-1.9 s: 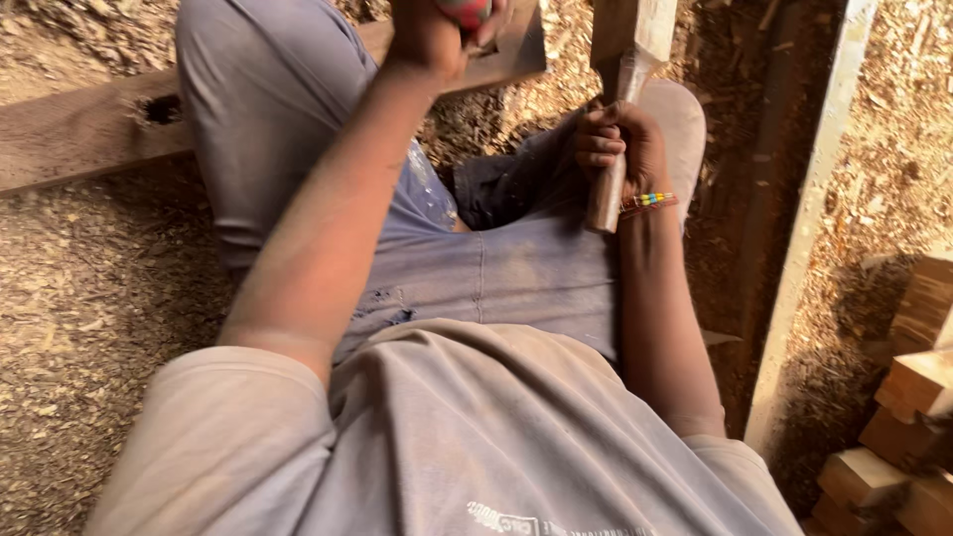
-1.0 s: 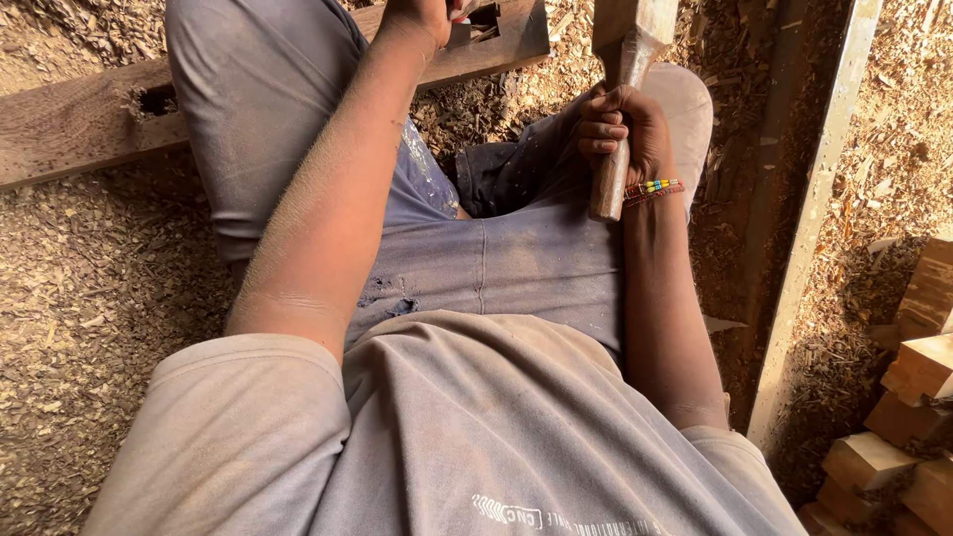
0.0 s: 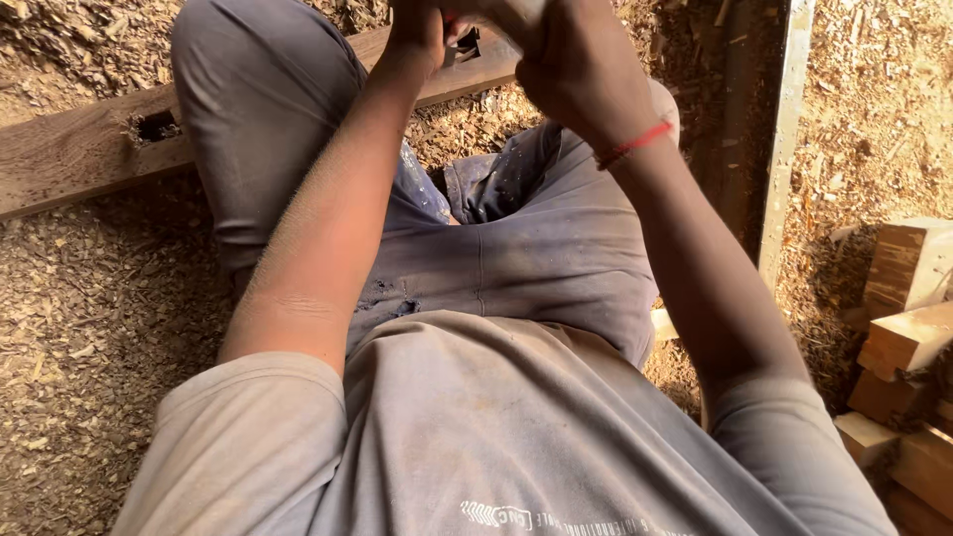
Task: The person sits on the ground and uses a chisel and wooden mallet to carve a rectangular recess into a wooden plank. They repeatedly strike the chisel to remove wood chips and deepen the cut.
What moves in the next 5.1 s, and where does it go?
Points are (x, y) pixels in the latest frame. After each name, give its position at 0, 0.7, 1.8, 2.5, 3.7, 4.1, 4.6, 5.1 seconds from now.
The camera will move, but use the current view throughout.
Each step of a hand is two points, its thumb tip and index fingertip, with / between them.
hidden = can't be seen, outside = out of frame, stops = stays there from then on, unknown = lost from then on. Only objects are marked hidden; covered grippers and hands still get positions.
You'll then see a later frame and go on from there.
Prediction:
red and black handled chisel: (451, 33) (456, 13) (458, 24) (476, 46) (467, 56) (463, 68) (464, 51) (465, 30)
wooden mallet: (514, 18) (594, 18) (640, 44) (664, 11) (510, 21) (498, 31) outside (645, 45)
left hand: outside/(465, 2) outside/(467, 1) outside outside/(476, 4) outside/(471, 27) (451, 9)/(470, 20) outside/(485, 12) outside/(489, 11)
right hand: (533, 32)/(546, 17) (539, 10)/(554, 21) outside outside (549, 53)/(573, 50) (536, 66)/(544, 61) (568, 66)/(577, 70) (605, 94)/(613, 100)

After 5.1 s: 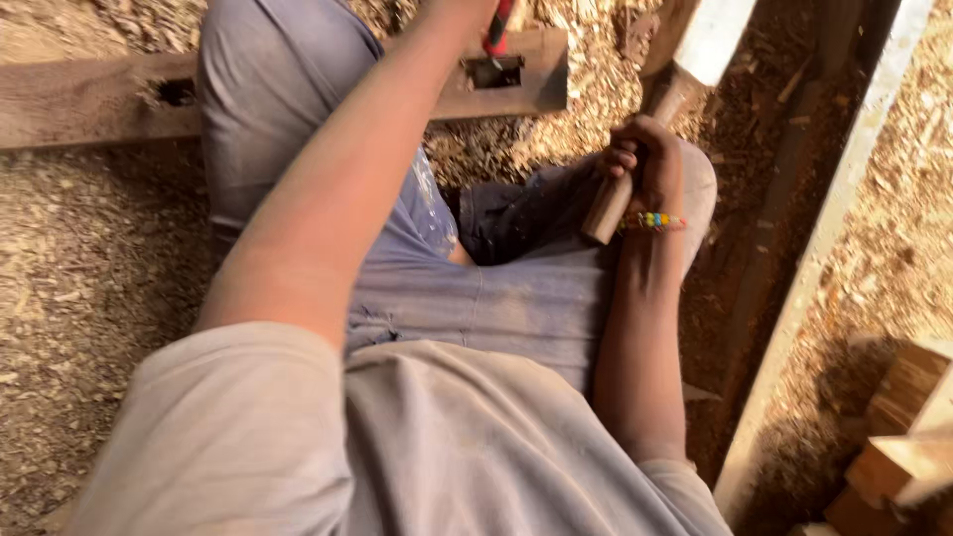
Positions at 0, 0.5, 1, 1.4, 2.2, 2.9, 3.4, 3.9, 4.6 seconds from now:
red and black handled chisel: (499, 24) (587, 13) (583, 1) (601, 28) (534, 73) (544, 57) (523, 69) (528, 35) (527, 50)
wooden mallet: (679, 83) (669, 73) (657, 72) (700, 46) (570, 86) (716, 101) (573, 97) (707, 156) (636, 90)
left hand: outside/(528, 10) outside/(585, 20) outside outside/(611, 27) (545, 15)/(554, 64) (543, 11)/(547, 59) (535, 9)/(550, 53) (546, 21)/(547, 46) (547, 18)/(546, 57)
right hand: (627, 125)/(634, 133) (636, 119)/(643, 121) (636, 119)/(637, 116) (659, 85)/(661, 97) (576, 157)/(600, 102) (610, 139)/(632, 124) (574, 170)/(586, 157) (615, 200)/(631, 201) (590, 152)/(616, 128)

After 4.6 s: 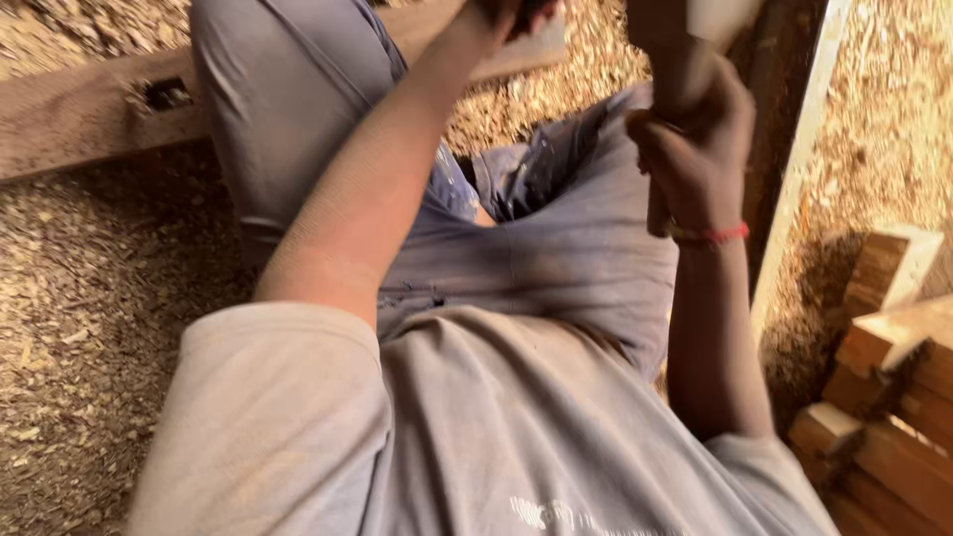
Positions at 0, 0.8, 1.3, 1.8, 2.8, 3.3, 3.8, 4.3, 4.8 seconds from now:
red and black handled chisel: (529, 15) (487, 30) (540, 19) (543, 24) outside outside outside outside outside
wooden mallet: (685, 45) (887, 153) (665, 62) (770, 49) (683, 61) (675, 57) (669, 64) (667, 66) (674, 82)
left hand: outside/(549, 20) outside/(536, 25) outside/(543, 28) outside/(544, 35) outside outside outside outside outside
right hand: (636, 117)/(664, 88) (875, 107)/(868, 121) (634, 133)/(662, 73) (701, 95)/(714, 81) (664, 111)/(659, 110) (662, 101)/(654, 99) (657, 105)/(652, 104) (650, 115)/(646, 111) (634, 129)/(636, 139)

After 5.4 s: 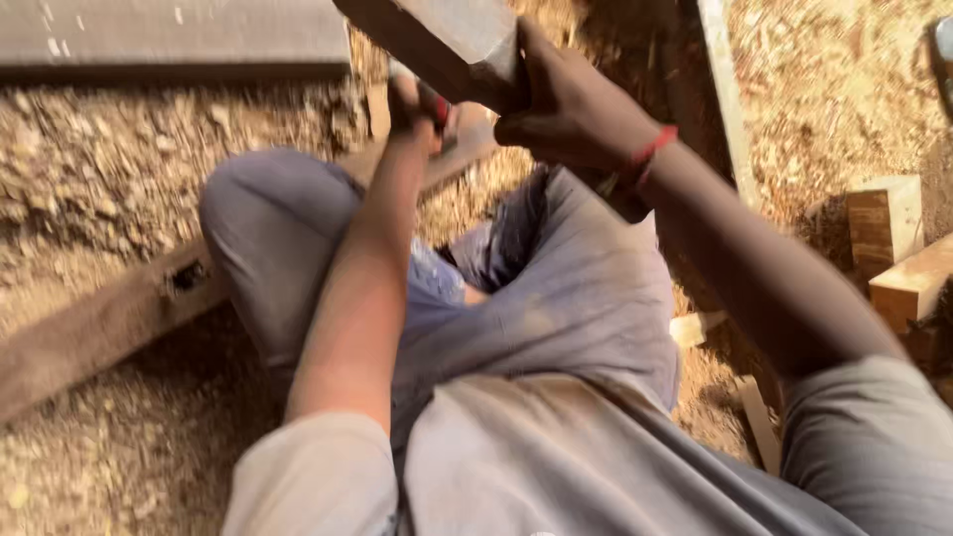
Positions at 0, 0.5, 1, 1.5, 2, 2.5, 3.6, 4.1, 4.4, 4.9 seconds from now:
red and black handled chisel: (436, 109) (449, 117) (453, 117) (455, 129) (456, 140) (458, 151) (426, 107) (427, 103) (427, 82) (441, 118)
wooden mallet: (474, 63) (488, 75) (491, 70) (493, 55) (487, 96) (532, 103) (591, 161) (589, 152) (584, 128) (421, 57)
left hand: (418, 52)/(449, 85) (431, 57)/(459, 94) (434, 56)/(462, 96) (441, 64)/(468, 104) (436, 73)/(464, 115) (425, 90)/(457, 119) (394, 50)/(428, 76) (400, 52)/(438, 81) (395, 59)/(427, 60) (408, 65)/(438, 70)
right hand: (509, 129)/(520, 63) (508, 148)/(516, 97) (513, 138)/(520, 82) (514, 150)/(519, 96) (523, 179)/(533, 140) (537, 194)/(544, 167) (585, 201)/(595, 209) (584, 195)/(593, 199) (574, 184)/(579, 187) (478, 101)/(471, 65)

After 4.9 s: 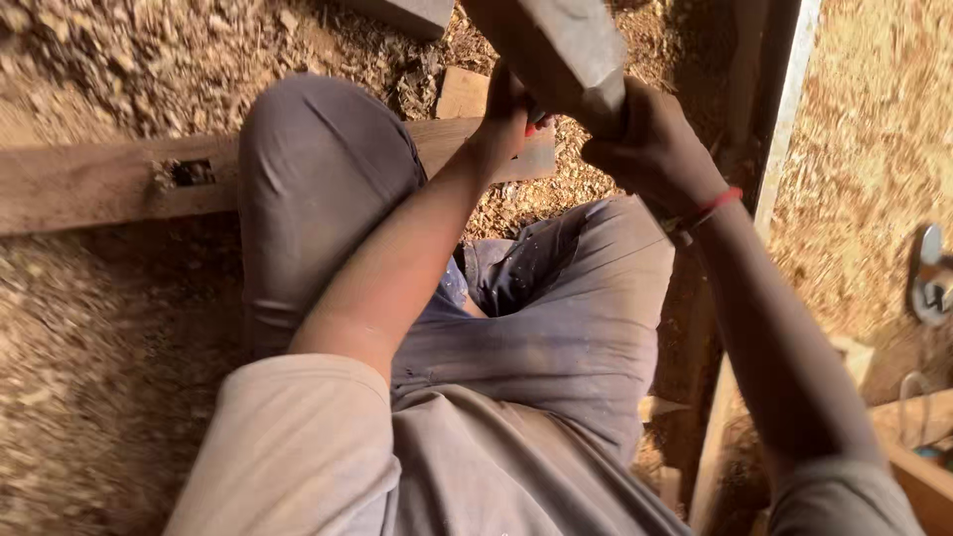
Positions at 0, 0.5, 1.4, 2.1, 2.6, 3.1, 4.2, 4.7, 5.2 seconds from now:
red and black handled chisel: (533, 122) (533, 145) (544, 118) (527, 120) (537, 96) (535, 81) (541, 113) (529, 107) (538, 120)
wooden mallet: (578, 74) (589, 109) (671, 84) (671, 182) (684, 291) (696, 272) (689, 273) (682, 269) (680, 270)
left hand: (531, 56)/(555, 76) (536, 68)/(546, 103) (536, 57)/(535, 110) (530, 60)/(544, 91) (533, 32)/(552, 66) (512, 19)/(542, 52) (567, 55)/(568, 79) (542, 54)/(548, 90) (559, 78)/(567, 98)
right hand: (608, 144)/(619, 107) (614, 170)/(634, 165) (634, 159)/(641, 150) (635, 262)/(651, 246) (641, 330)/(637, 338) (656, 314)/(652, 325) (648, 311)/(648, 318) (641, 307)/(641, 314) (634, 309)/(641, 315)

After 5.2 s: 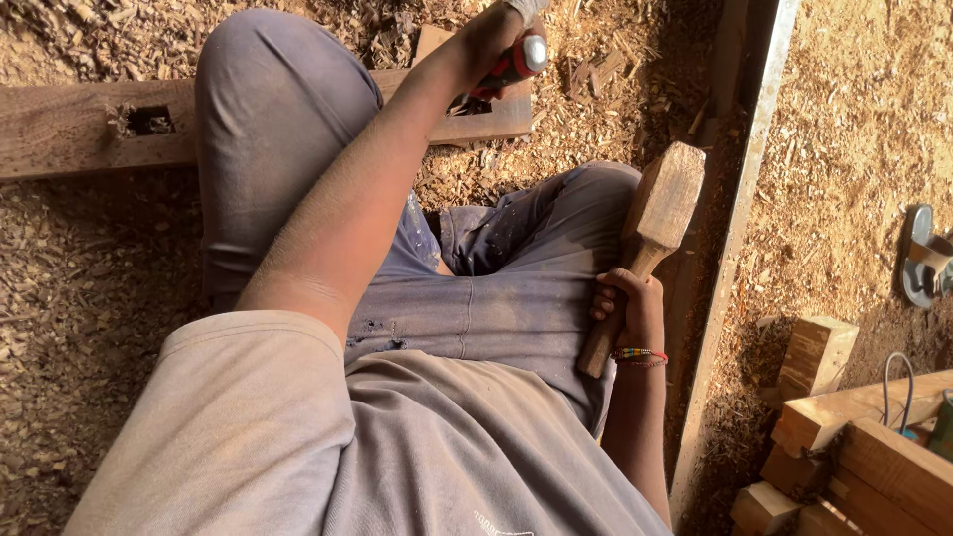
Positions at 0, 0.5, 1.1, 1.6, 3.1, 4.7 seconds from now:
red and black handled chisel: (506, 70) (496, 59) (492, 64) (496, 73) (480, 48) (482, 42)
wooden mallet: (655, 231) (657, 225) (655, 227) (708, 167) (647, 73) (627, 44)
left hand: (526, 21)/(537, 46) outside/(515, 52) (515, 5)/(523, 43) outside/(523, 48) outside/(495, 46) outside/(487, 34)
right hand: (607, 273)/(614, 279) (606, 273)/(612, 278) (607, 272)/(612, 277) (607, 240)/(626, 238) (608, 97)/(646, 51) (608, 20)/(623, 20)

